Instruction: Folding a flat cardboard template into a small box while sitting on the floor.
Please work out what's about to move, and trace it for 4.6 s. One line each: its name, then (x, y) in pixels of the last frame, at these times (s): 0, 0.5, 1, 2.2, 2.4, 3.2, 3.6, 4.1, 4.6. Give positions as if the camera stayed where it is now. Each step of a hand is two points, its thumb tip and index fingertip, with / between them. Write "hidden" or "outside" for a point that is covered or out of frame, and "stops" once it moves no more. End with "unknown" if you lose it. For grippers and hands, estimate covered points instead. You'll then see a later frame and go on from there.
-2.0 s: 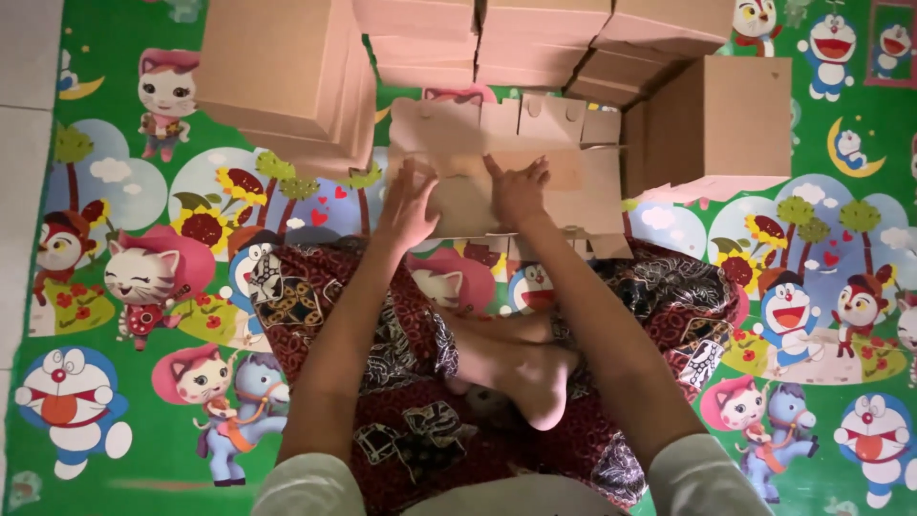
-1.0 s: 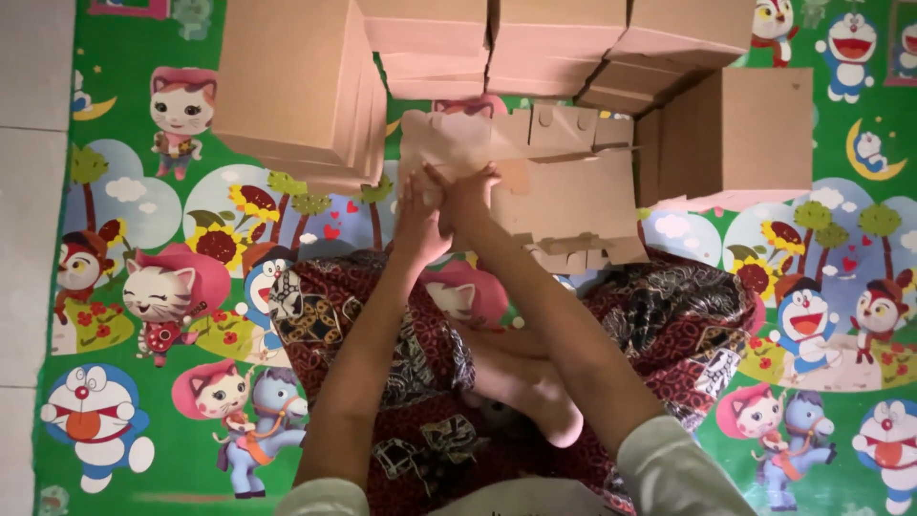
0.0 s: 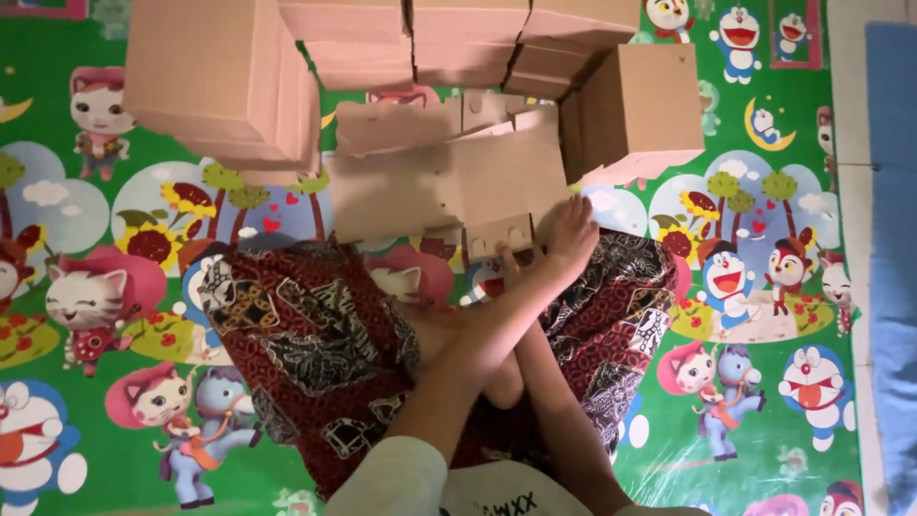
brown cardboard box template: (451, 183) (501, 180) (477, 236) (501, 147) (456, 166) (437, 176) (433, 173) (429, 172) (435, 177)
left hand: (574, 241)/(586, 222) (494, 198)/(488, 188) (510, 245)/(508, 234) (521, 224)/(519, 235) (454, 264)/(449, 252) (509, 255)/(502, 252) (493, 242)/(485, 242) (501, 247)/(500, 229) (503, 247)/(492, 228)
right hand: (530, 247)/(541, 251) (536, 236)/(542, 232) (533, 239)/(535, 236) (547, 256)/(550, 250) (552, 236)/(565, 229) (528, 218)/(527, 210) (517, 226)/(520, 228) (508, 236)/(511, 231) (504, 241)/(503, 235)

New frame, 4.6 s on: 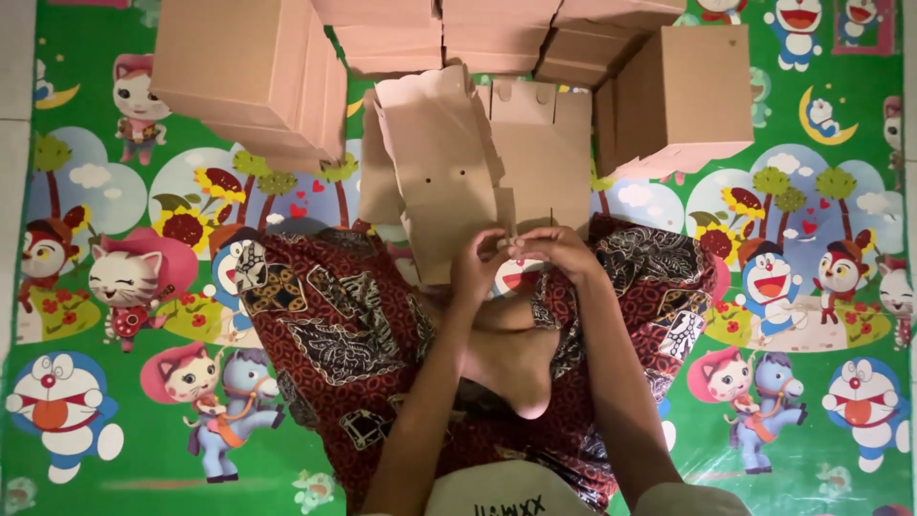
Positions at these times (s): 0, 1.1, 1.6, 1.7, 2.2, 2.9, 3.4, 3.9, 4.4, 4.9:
brown cardboard box template: (446, 175) (440, 167) (460, 175) (463, 172) (460, 158) (465, 188) (454, 196) (452, 191) (459, 192) (465, 191)
left hand: (513, 248)/(502, 228) (428, 261)/(412, 226) (430, 262)/(428, 200) (434, 250)/(428, 198) (511, 146)/(495, 151) (520, 214)/(515, 206) (513, 208)/(505, 194) (509, 207)/(500, 188) (512, 212)/(505, 188) (514, 225)/(515, 203)
right hand: (514, 242)/(513, 236) (496, 249)/(506, 217) (505, 252)/(514, 230) (502, 247)/(519, 222) (520, 216)/(521, 198) (526, 206)/(524, 209) (521, 208)/(517, 213) (523, 207)/(519, 204) (520, 210)/(518, 207) (511, 213)/(515, 208)

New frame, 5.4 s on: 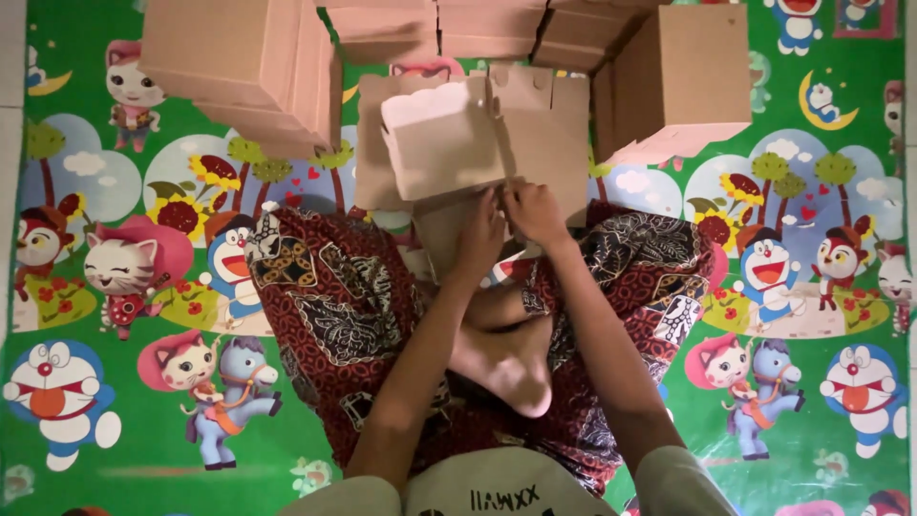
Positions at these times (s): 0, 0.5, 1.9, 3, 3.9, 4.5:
left hand: (501, 218)/(491, 186) (389, 203)/(393, 175) (483, 224)/(483, 224) (487, 223)/(481, 216) (500, 212)/(509, 196) (502, 210)/(512, 191)
right hand: (505, 191)/(515, 200) (491, 218)/(515, 200) (519, 215)/(544, 206) (512, 213)/(517, 212) (505, 211)/(511, 215) (504, 213)/(511, 208)

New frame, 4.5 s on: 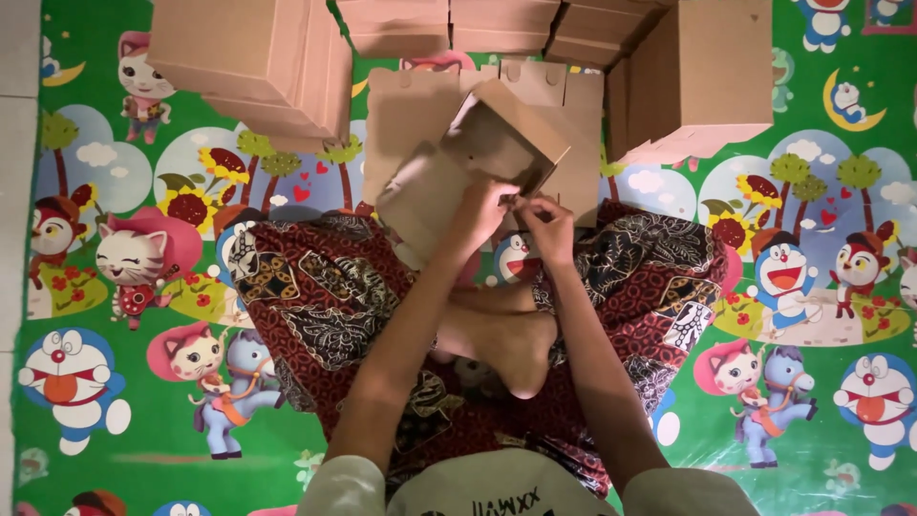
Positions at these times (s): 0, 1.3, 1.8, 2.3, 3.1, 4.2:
brown cardboard box template: (470, 166) (483, 153) (504, 133) (494, 125) (500, 136) (490, 120)
left hand: (508, 206)/(519, 187) (531, 179)/(528, 176) (533, 188)/(534, 190) (533, 187)/(552, 173) (468, 221)/(468, 214) (472, 212)/(463, 197)
right hand: (511, 209)/(518, 205) (521, 205)/(525, 198) (527, 192)/(528, 191) (534, 180)/(528, 187) (492, 199)/(494, 218) (490, 203)/(496, 210)

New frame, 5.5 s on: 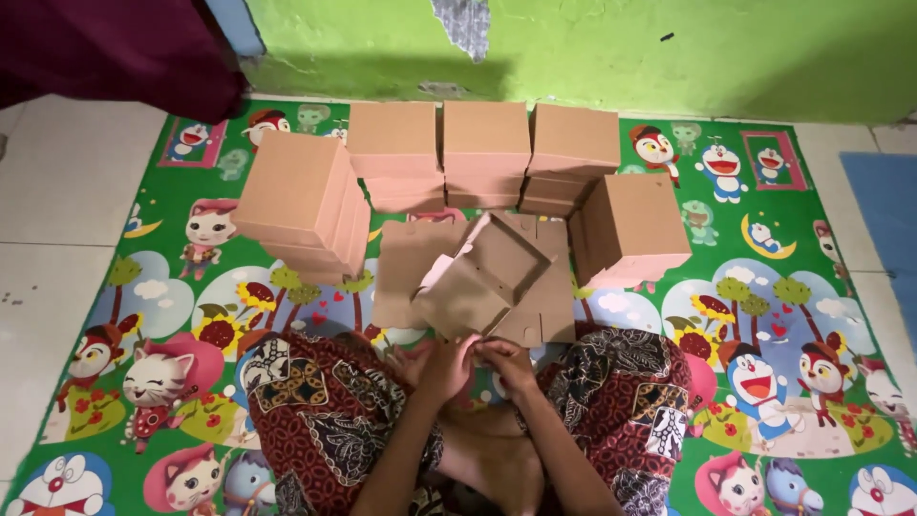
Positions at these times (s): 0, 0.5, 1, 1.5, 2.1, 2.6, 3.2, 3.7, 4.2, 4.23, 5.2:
brown cardboard box template: (481, 280) (484, 276) (494, 269) (475, 296) (481, 342) (484, 354) (482, 354) (482, 343) (481, 352) (480, 353) (471, 361)
left hand: (470, 354)/(479, 336) (472, 348)/(467, 336) (485, 325)/(482, 323) (501, 321)/(494, 298) (531, 388)/(522, 361) (525, 410)/(521, 380) (512, 380)/(513, 370) (524, 365)/(520, 346) (530, 373)/(525, 357) (530, 372)/(526, 356) (531, 363)/(523, 350)
right hand: (473, 344)/(477, 342) (468, 346)/(479, 348) (478, 365)/(540, 330) (522, 372)/(546, 336) (512, 391)/(531, 384) (521, 420)/(534, 393) (522, 390)/(537, 360) (534, 354)/(547, 337) (548, 351)/(556, 339) (550, 352)/(558, 339) (533, 356)/(544, 338)

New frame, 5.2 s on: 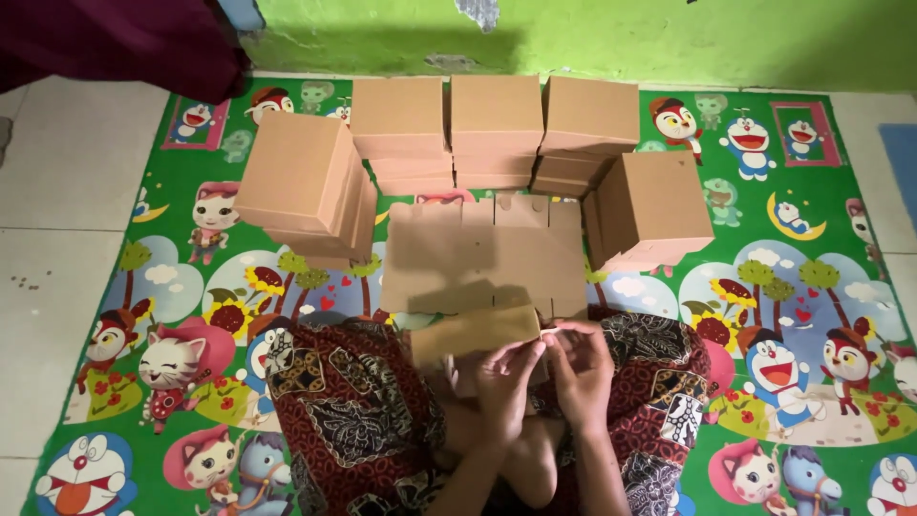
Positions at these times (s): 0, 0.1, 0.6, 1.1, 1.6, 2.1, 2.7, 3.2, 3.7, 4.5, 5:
brown cardboard box template: (480, 347) (484, 337) (490, 325) (494, 319) (487, 330) (490, 328) (490, 329) (495, 298) (491, 264) (482, 277) (481, 277)
left hand: (542, 350)/(534, 337) (541, 349)/(533, 342) (537, 358)/(530, 345) (538, 359)/(534, 344) (540, 359)/(535, 347) (540, 359)/(536, 344) (550, 363)/(543, 350) (537, 315)/(524, 305) (520, 270)/(512, 268) (540, 282)/(541, 281) (547, 282)/(543, 285)
right hand: (545, 343)/(556, 325) (543, 346)/(554, 327) (540, 351)/(550, 333) (544, 353)/(557, 334) (548, 359)/(559, 343) (555, 355)/(561, 348) (554, 363)/(556, 352) (531, 342)/(523, 319) (509, 302)/(523, 285) (530, 303)/(545, 289) (530, 303)/(547, 288)

